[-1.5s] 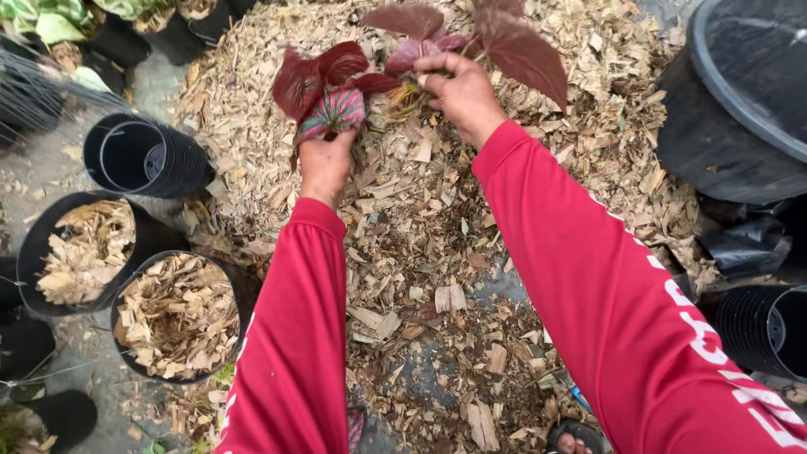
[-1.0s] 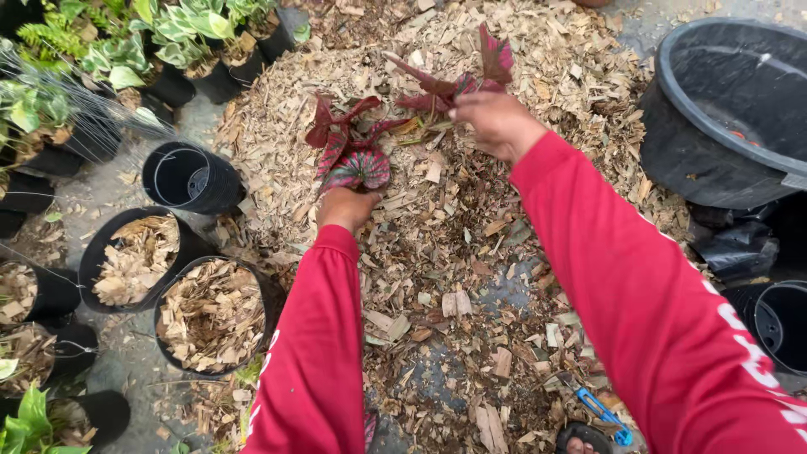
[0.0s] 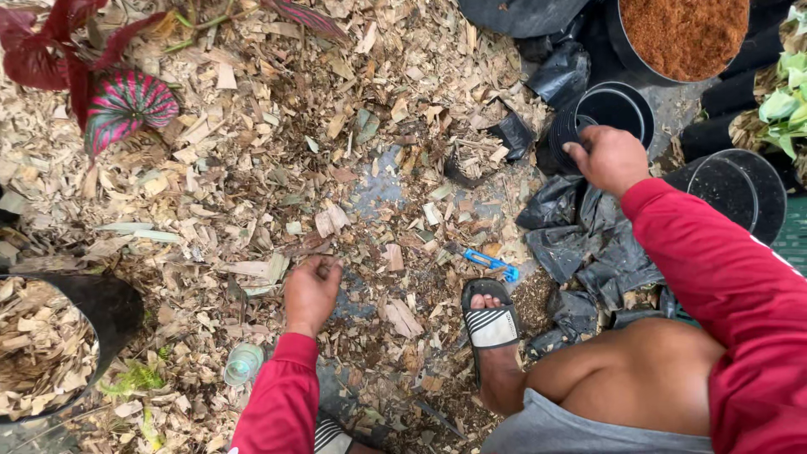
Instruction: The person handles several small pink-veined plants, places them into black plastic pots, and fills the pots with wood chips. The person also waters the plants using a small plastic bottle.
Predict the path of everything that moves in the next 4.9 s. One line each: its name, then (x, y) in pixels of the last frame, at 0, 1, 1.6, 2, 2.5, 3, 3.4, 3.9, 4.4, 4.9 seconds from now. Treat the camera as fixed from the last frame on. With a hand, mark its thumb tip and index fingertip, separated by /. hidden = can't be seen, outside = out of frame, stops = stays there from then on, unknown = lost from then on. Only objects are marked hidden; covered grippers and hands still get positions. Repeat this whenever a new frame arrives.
small black plastic pot: (613, 116) hidden (362, 292) (362, 300) (334, 277) (327, 269) (320, 252) (327, 269) stops
left hand: (339, 265)/(334, 266) (395, 278)/(381, 269) (335, 322)/(316, 310) (334, 332)/(316, 318) (307, 305)/(283, 293) (300, 300)/(279, 289) (288, 279)/(267, 267) (298, 279)/(272, 269) (354, 287)/(322, 263) (357, 289)/(322, 269)

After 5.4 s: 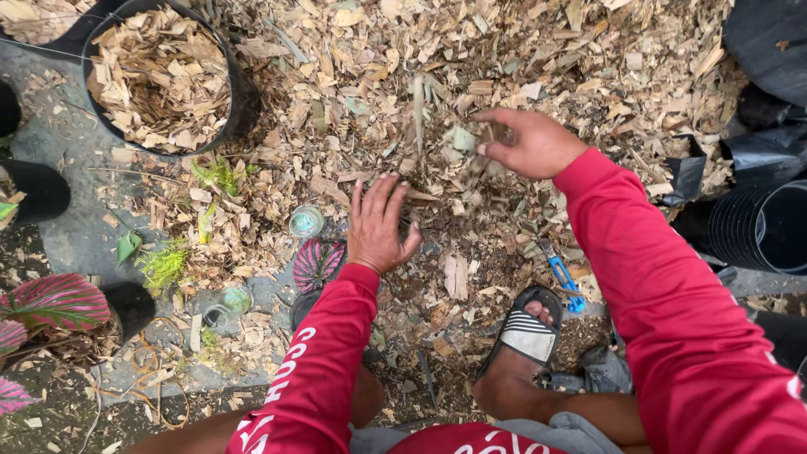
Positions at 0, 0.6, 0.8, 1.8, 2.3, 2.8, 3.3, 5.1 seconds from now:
begonia plant with large pointed pink-veined leaves: hidden hidden hidden outside outside outside outside (447, 178)
left hand: (419, 224)/(403, 180) (434, 228)/(417, 200) (435, 179)/(416, 166) outside outside outside outside (450, 212)/(445, 201)
right hand: (476, 158)/(466, 129) (485, 240)/(457, 211) (608, 215)/(602, 185) (585, 211)/(577, 174) (586, 212)/(582, 170) (588, 215)/(583, 170) (583, 218)/(572, 173) unknown

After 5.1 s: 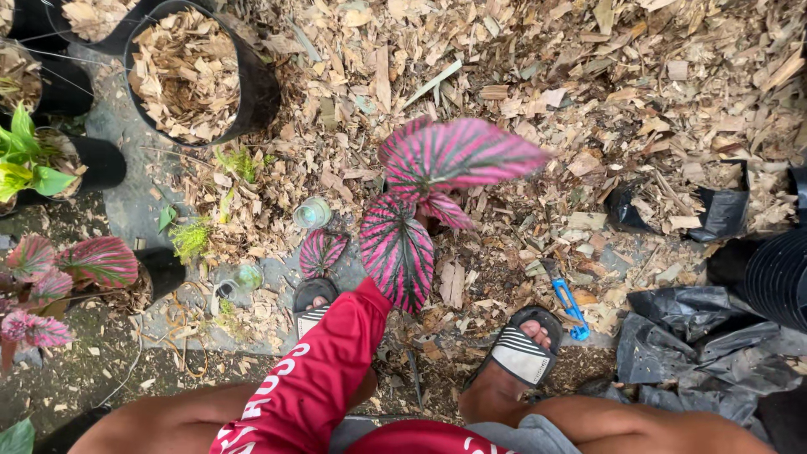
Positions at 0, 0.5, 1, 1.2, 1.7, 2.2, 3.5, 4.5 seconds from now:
begonia plant with large pointed pink-veined leaves: (422, 195) (414, 200) (397, 193) (388, 189) (360, 181) (392, 172) (405, 178) (404, 166)
left hand: (428, 228)/(427, 216) (431, 238)/(429, 226) (421, 232)/(420, 219) (412, 220)/(410, 206) (378, 212)/(375, 198) (391, 201)/(406, 187) (409, 214)/(420, 200) (409, 203)/(421, 189)

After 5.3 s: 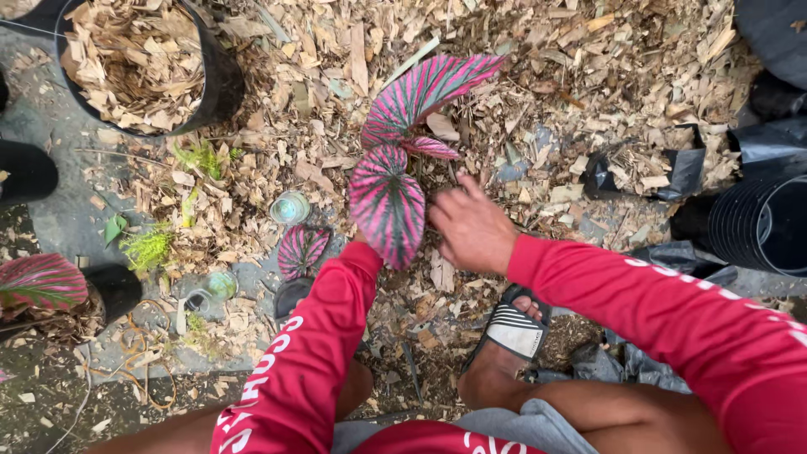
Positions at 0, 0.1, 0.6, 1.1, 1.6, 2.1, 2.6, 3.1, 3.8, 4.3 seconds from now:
begonia plant with large pointed pink-veined leaves: (403, 151) (411, 156) (411, 156) (404, 140) (404, 137) (431, 171) (430, 187) (434, 178) (423, 186) (432, 172)
left hand: (414, 183)/(422, 169) (417, 188)/(425, 173) (408, 194)/(387, 163) (395, 153)/(389, 121) (404, 169)/(374, 132) (409, 193)/(401, 157) (412, 202)/(419, 171) (390, 183)/(402, 159) (373, 177)/(351, 138) (370, 167)/(364, 138)
right hand: (447, 239)/(442, 205) (445, 240)/(442, 211) (466, 171)/(475, 125) (481, 151)/(486, 113) (509, 88)/(505, 67) (451, 141)/(446, 110) (410, 145)/(391, 135) (429, 137)/(397, 123) (458, 120)/(428, 78) (501, 151)/(495, 106)

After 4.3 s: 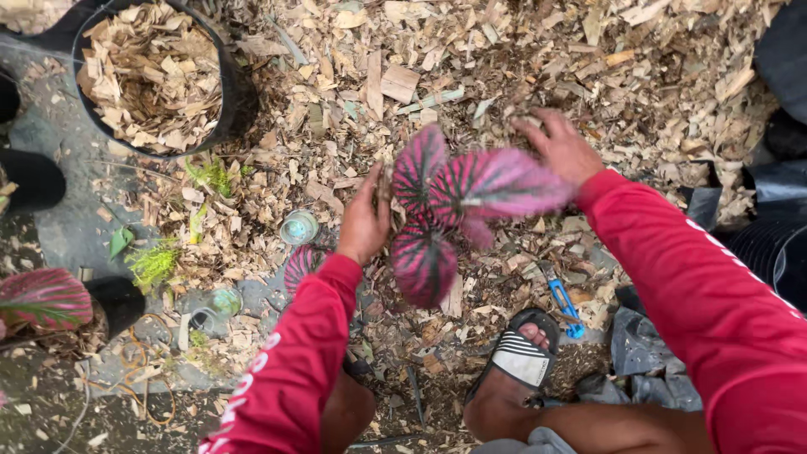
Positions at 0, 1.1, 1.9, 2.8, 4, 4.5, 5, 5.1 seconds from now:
begonia plant with large pointed pink-veined leaves: (448, 204) (435, 171) (431, 172) (444, 181) (449, 180) (430, 201) (424, 212) (427, 207)
left hand: (385, 197)/(380, 167) (453, 205)/(411, 173) (447, 205)/(408, 174) (448, 224)/(435, 184) (434, 234)/(421, 168) (418, 231)/(424, 207) (429, 214)/(433, 181) (431, 209)/(426, 172)
right hand: (517, 185)/(512, 139) (498, 258)/(485, 226) (480, 224)/(477, 208) (453, 237)/(462, 194) (450, 279)/(453, 246) (497, 169)/(484, 158) (466, 197)/(451, 176) (467, 196)/(457, 176)

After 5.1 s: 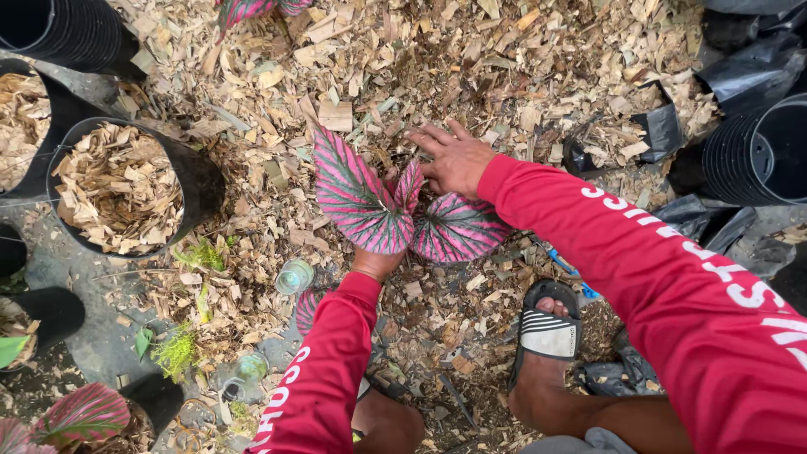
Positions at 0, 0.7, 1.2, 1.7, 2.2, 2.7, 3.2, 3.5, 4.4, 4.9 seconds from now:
begonia plant with large pointed pink-veined leaves: (397, 212) (411, 186) (409, 180) (413, 185) (410, 189) (415, 186) (419, 176) (419, 183) (415, 186) (405, 178)
left hand: (403, 213)/(385, 180) (413, 226)/(403, 198) (409, 225)/(408, 199) (419, 226)/(407, 200) (425, 238)/(413, 209) (430, 238)/(412, 198) (396, 238)/(358, 204) (405, 245)/(388, 233) (419, 256)/(409, 247) (382, 230)/(370, 199)
right hand: (432, 189)/(418, 174) (467, 239)/(443, 214) (447, 246)/(441, 228) (432, 273)/(426, 254) (452, 225)/(441, 201) (434, 200)/(436, 161) (445, 200)/(449, 161) (441, 241)/(439, 217) (431, 257)/(421, 236) (461, 211)/(459, 194)

